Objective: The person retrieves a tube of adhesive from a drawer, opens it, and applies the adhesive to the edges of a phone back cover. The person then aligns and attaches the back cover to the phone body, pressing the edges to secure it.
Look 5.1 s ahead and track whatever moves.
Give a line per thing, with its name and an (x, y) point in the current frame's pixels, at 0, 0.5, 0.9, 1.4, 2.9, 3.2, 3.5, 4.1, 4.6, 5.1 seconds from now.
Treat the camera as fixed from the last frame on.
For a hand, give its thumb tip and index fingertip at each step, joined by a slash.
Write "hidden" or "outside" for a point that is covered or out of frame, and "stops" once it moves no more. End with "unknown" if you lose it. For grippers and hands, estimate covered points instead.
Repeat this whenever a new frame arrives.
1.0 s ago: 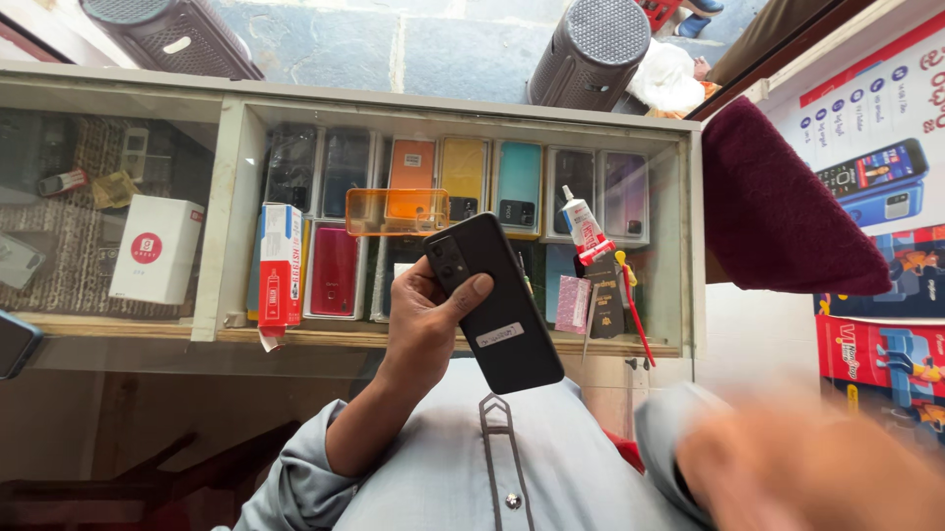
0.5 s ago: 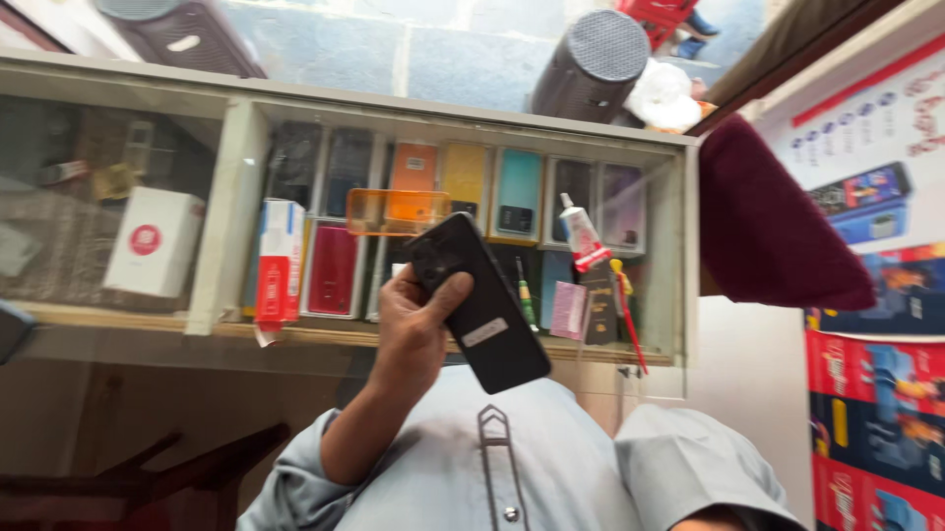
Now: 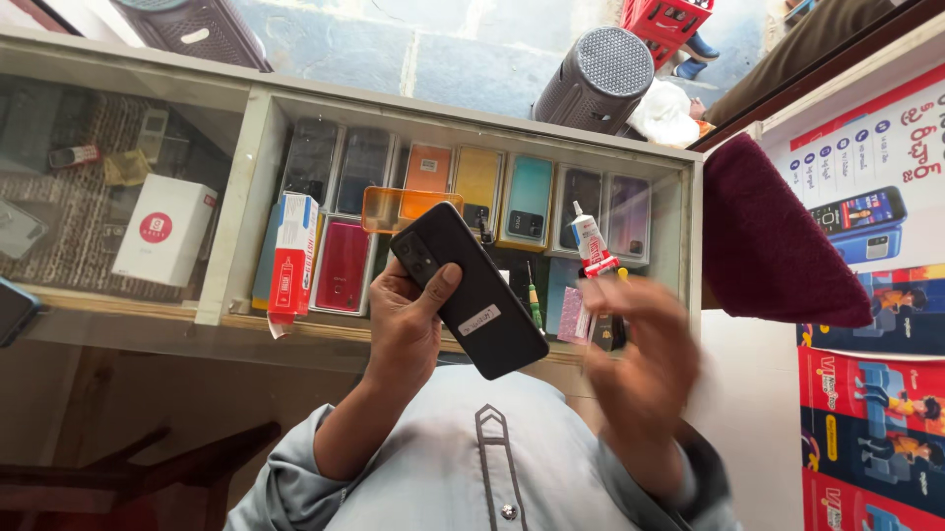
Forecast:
black smartphone with white sticker: (470, 292) (452, 288) (450, 330) (449, 309) (473, 321) (487, 317) (493, 315) (494, 293) stops
left hand: (451, 271)/(447, 254) (437, 278)/(431, 255) (419, 317)/(428, 297) (412, 310)/(421, 292) (436, 283)/(469, 295) (449, 289)/(481, 294) (471, 297)/(492, 292) (482, 292)/(489, 283) (488, 287)/(500, 275) (487, 299)/(498, 277)
right hand: (578, 330)/(603, 286) (514, 325)/(517, 317) (505, 332)/(514, 320) (508, 305)/(519, 289) (530, 285)/(537, 247) (543, 288)/(547, 251) (544, 293)/(547, 263) (532, 285)/(530, 265) (527, 289)/(532, 269) (518, 301)/(526, 276)

